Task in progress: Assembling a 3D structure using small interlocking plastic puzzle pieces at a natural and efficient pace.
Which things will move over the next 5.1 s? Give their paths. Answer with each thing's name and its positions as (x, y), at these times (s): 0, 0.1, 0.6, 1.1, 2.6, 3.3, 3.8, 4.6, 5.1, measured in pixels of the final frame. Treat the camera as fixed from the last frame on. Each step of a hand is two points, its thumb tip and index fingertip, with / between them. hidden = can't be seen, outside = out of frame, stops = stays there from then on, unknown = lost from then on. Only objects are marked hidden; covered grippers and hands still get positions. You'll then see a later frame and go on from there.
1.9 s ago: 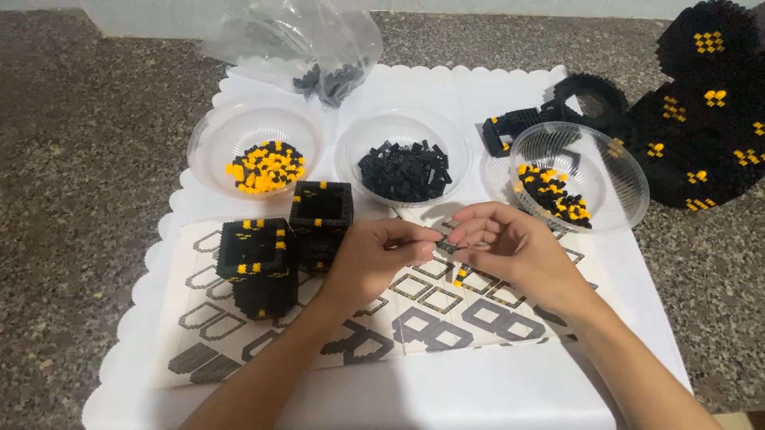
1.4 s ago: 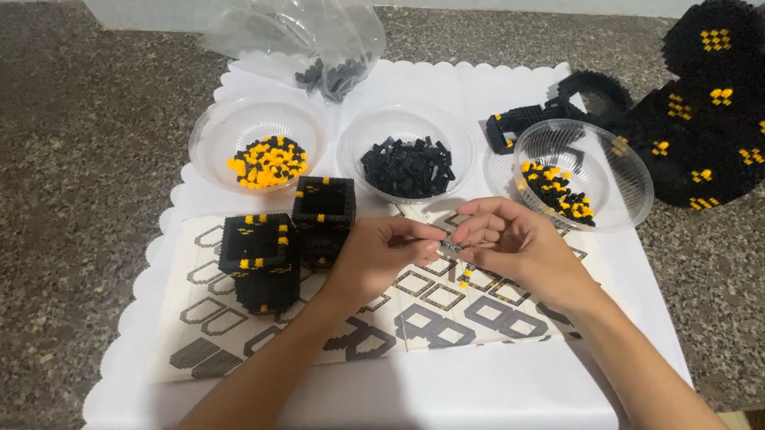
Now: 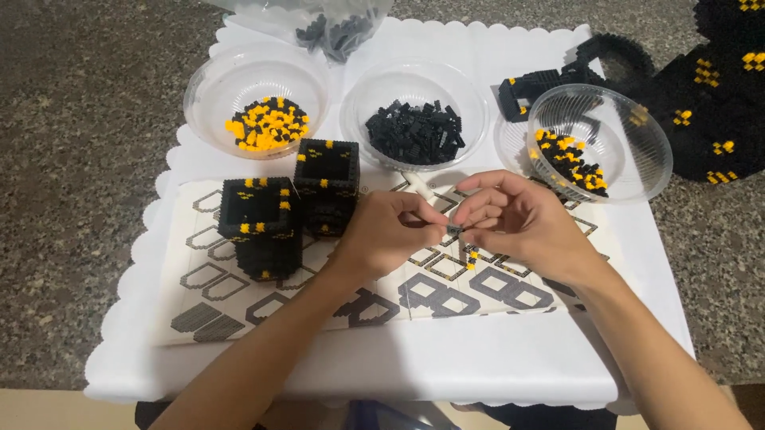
black and yellow brick frame section: (470, 250) (471, 250) (487, 237) (485, 239) (474, 238) stops
small white plastic hammer: (420, 188) (420, 188) (422, 189) (466, 195) (461, 203) (447, 210) (442, 215) (441, 210) (447, 208)
left hand: (440, 236)/(443, 231) (443, 238)/(445, 230) (415, 208)/(412, 189) (445, 207)/(444, 208) (442, 214)/(452, 197) (428, 223)/(434, 214) (422, 228)/(431, 221) (423, 221)/(433, 206) (426, 218)/(438, 206)
right hand: (474, 244)/(457, 190) (474, 244)/(457, 191) (488, 229)/(473, 192) (480, 230)/(469, 204) (469, 227)/(461, 205) (462, 228)/(450, 203) stops

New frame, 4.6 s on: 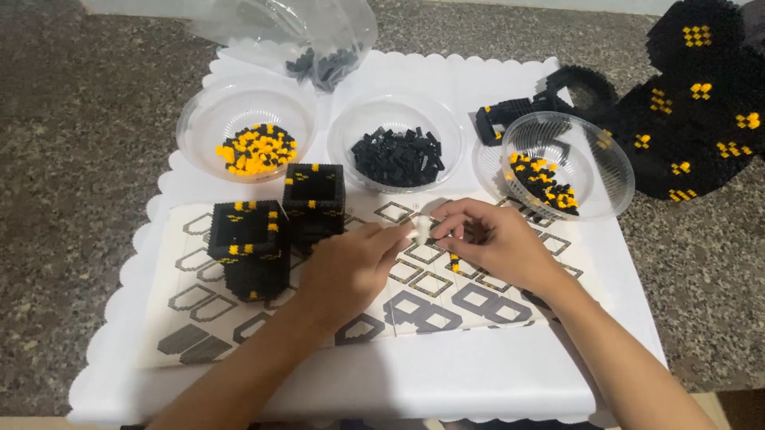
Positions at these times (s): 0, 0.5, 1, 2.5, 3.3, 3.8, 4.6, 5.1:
black and yellow brick frame section: (453, 257) (454, 256) (452, 247) (443, 244) (420, 218) (415, 213) (404, 226) (209, 159)
small white plastic hammer: (420, 229) (424, 225) (420, 221) (411, 214) stops
small black brick: hidden hidden hidden hidden hidden (415, 171) (423, 239) (441, 217)
left hand: (404, 239)/(413, 225) (407, 237)/(418, 226) (399, 238)/(413, 222) (438, 260)/(436, 242) (417, 233)/(413, 222) (411, 227)/(409, 217) (412, 245)/(410, 226) (242, 171)/(224, 161)
right hand: (441, 250)/(431, 228) (443, 247)/(431, 225) (446, 234)/(434, 215) (452, 235)/(444, 216) (429, 169)/(413, 158) (421, 168)/(413, 163) (439, 240)/(425, 234) (451, 218)/(437, 210)

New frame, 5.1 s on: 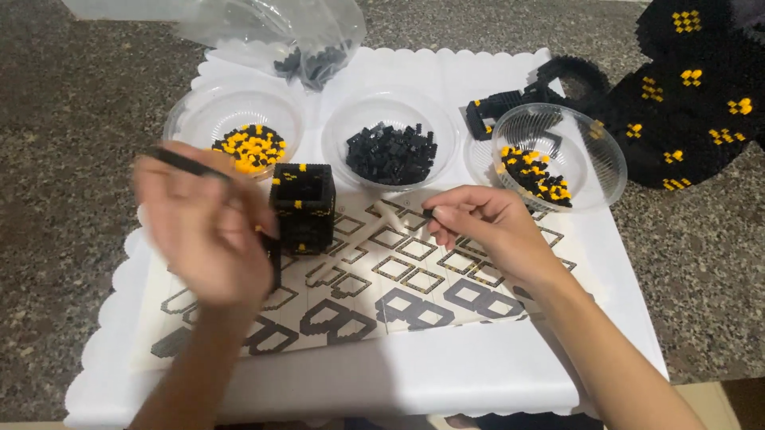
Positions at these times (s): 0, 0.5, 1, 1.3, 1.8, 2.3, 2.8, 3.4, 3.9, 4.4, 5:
black and yellow brick frame section: (185, 164) (274, 160) (418, 230) (420, 237) (430, 237) (425, 243) (412, 253) (413, 253) (414, 255) (441, 257) (438, 247)
small black brick: (428, 214) (425, 213) (433, 200) (432, 208) (439, 207) (427, 216) (409, 220) (413, 220) (415, 222) (421, 233) (418, 227)
left hand: (221, 175)/(201, 165) (281, 186)/(286, 205) (427, 243)/(424, 198) (415, 220)/(418, 198) (410, 234)/(413, 206) (395, 215)/(401, 195) (398, 225)/(402, 208) (405, 225)/(405, 216) (406, 228)/(406, 223) (398, 226)/(402, 220) (365, 238)/(392, 214)
right hand: (438, 215)/(425, 207) (436, 217)/(423, 209) (431, 215)/(416, 201) (432, 220)/(419, 209) (431, 222)/(415, 213) (422, 233)/(414, 215) (408, 240)/(403, 223) (410, 237)/(406, 224) (410, 238)/(404, 226) (433, 244)/(420, 233) (451, 264)/(435, 216)

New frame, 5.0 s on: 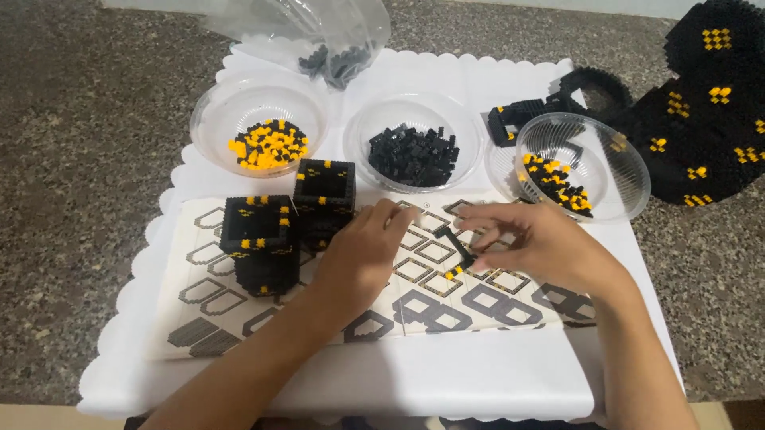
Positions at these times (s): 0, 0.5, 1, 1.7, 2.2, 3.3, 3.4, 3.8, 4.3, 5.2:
black and yellow brick frame section: (461, 251) (447, 253) (438, 256) (436, 258) (436, 262) (437, 260) (437, 262) (438, 263) (436, 263) (436, 246)
small white plastic hammer: (410, 210) (435, 216) (442, 219) (446, 222) (449, 240) (444, 219) (447, 233) (447, 236) (447, 243) (454, 279)
left hand: (387, 238)/(416, 215) (419, 225)/(432, 207) (424, 229)/(432, 219) (428, 229)/(431, 238) (426, 237)/(427, 261) (433, 223)/(442, 230) (432, 237)/(434, 244) (427, 233)/(425, 258) (429, 243)/(423, 268) (442, 274)/(432, 292)
right hand: (474, 268)/(459, 220) (438, 287)/(432, 209) (442, 280)/(443, 204) (437, 276)/(440, 201) (434, 279)/(434, 204) (437, 284)/(433, 205) (436, 283)/(434, 208) (433, 284)/(430, 204) (434, 283)/(432, 204) (450, 240)/(426, 212)

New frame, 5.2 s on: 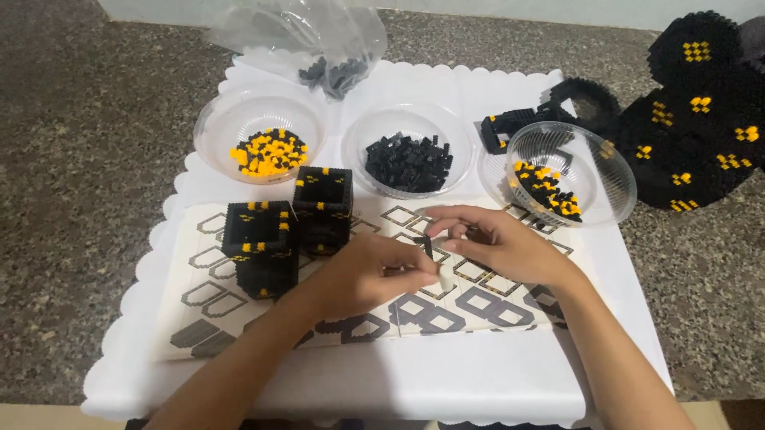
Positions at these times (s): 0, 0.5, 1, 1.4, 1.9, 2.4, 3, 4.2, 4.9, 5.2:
black and yellow brick frame section: (428, 248) (429, 264) (432, 258) (435, 259) (430, 261) (436, 256) (446, 235) (440, 226) (407, 260) (403, 260)
small white plastic hammer: (443, 278) (435, 235) (427, 230) (412, 213) (403, 211) stops
small black brick: (421, 240) (422, 241) (424, 241) (436, 241) (434, 240) (437, 231) (452, 212) (442, 201) hidden hidden
tiny yellow brick: hidden hidden hidden hidden hidden hidden hidden (556, 182) (431, 247) (434, 248)
left hand: (433, 275)/(424, 292) (419, 238)/(415, 263) (413, 232)/(421, 227) (400, 235)/(408, 221) (422, 236)/(423, 235) (424, 235)/(430, 232) (430, 248)/(429, 245) (428, 240)/(427, 243) (444, 251)/(443, 232) (444, 251)/(439, 255)
right hand: (442, 243)/(419, 216) (440, 275)/(423, 214) (438, 275)/(424, 214) (435, 275)/(425, 206) (439, 260)/(429, 208) (448, 245)/(440, 202) (462, 227)/(459, 188) (557, 191)/(549, 180) (445, 253)/(438, 196) (450, 253)/(444, 195)

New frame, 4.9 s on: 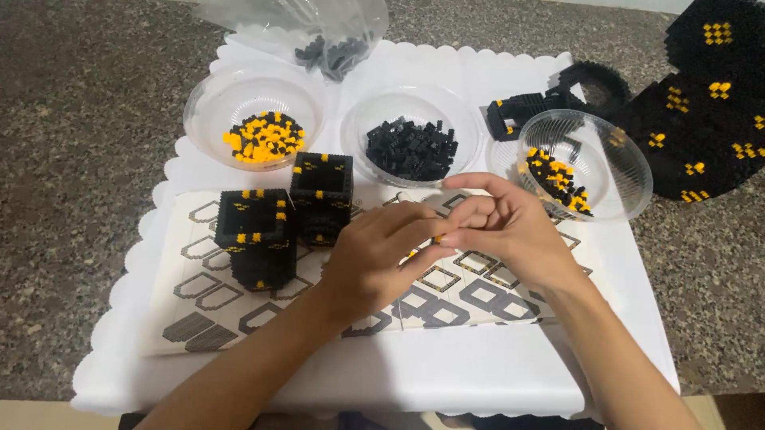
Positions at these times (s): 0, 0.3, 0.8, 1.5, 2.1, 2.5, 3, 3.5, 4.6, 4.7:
black and yellow brick frame section: (412, 253) (409, 253) (409, 255) (404, 251) (405, 253) (431, 248) (430, 252) (440, 253) stops
tiny yellow brick: (438, 239) (440, 240) (445, 241) (452, 244) (446, 238) (440, 234) (434, 228) (428, 223) hidden hidden
left hand: (452, 244)/(452, 224) (453, 244)/(447, 248) (456, 246)/(448, 253) (453, 244)/(453, 236) (445, 237)/(451, 227) (426, 217)/(432, 204) (429, 223)/(431, 225) (432, 223)/(432, 221) stops
right hand: (450, 245)/(444, 186) (456, 245)/(450, 185) (458, 250)/(449, 190) (467, 246)/(453, 194) (457, 241)/(450, 210) (561, 166)/(571, 138) (430, 234)/(431, 211) (446, 235)/(442, 201) (450, 236)/(450, 201) (449, 236)/(449, 201)

